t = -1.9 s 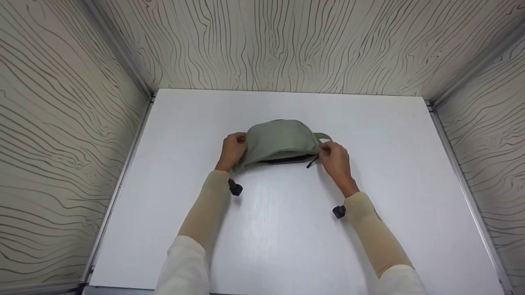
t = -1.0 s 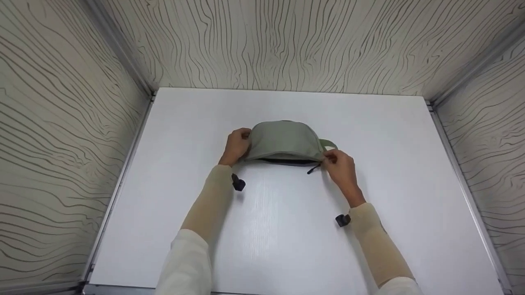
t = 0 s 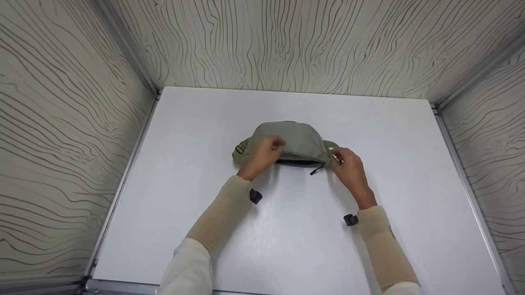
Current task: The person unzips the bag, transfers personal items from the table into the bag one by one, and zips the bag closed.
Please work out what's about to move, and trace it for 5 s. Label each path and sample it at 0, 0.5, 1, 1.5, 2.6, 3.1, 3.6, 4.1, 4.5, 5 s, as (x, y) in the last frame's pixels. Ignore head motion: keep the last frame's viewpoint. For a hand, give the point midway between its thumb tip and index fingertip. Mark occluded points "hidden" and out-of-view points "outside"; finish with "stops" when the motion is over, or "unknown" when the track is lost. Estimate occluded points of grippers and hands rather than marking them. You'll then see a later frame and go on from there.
left hand: (290, 153) (309, 165) (315, 175) (316, 179) (323, 177) (326, 177) (327, 178) (326, 176) (322, 176) (322, 175)

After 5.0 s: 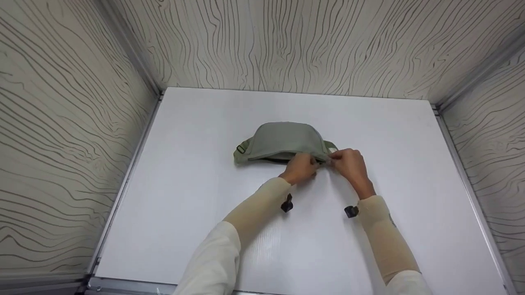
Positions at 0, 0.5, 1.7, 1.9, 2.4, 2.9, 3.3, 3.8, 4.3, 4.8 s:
left hand: (323, 174) (322, 173) (316, 173) (312, 173) (302, 172) (301, 173) (299, 172) (297, 172) stops

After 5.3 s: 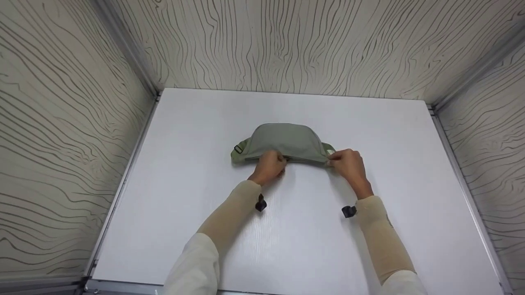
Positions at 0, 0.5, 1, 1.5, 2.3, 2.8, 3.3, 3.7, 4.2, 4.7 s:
left hand: (290, 172) (289, 171) (288, 172) (284, 172) (282, 172) (281, 170) (280, 171) (275, 169) (266, 169) (267, 170)

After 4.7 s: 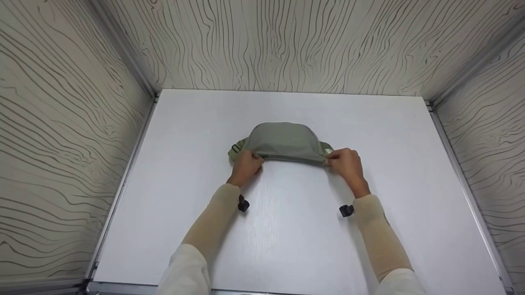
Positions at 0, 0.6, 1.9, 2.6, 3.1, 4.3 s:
left hand: (266, 169) (263, 169) (258, 170) (254, 168) (252, 168) (245, 168)

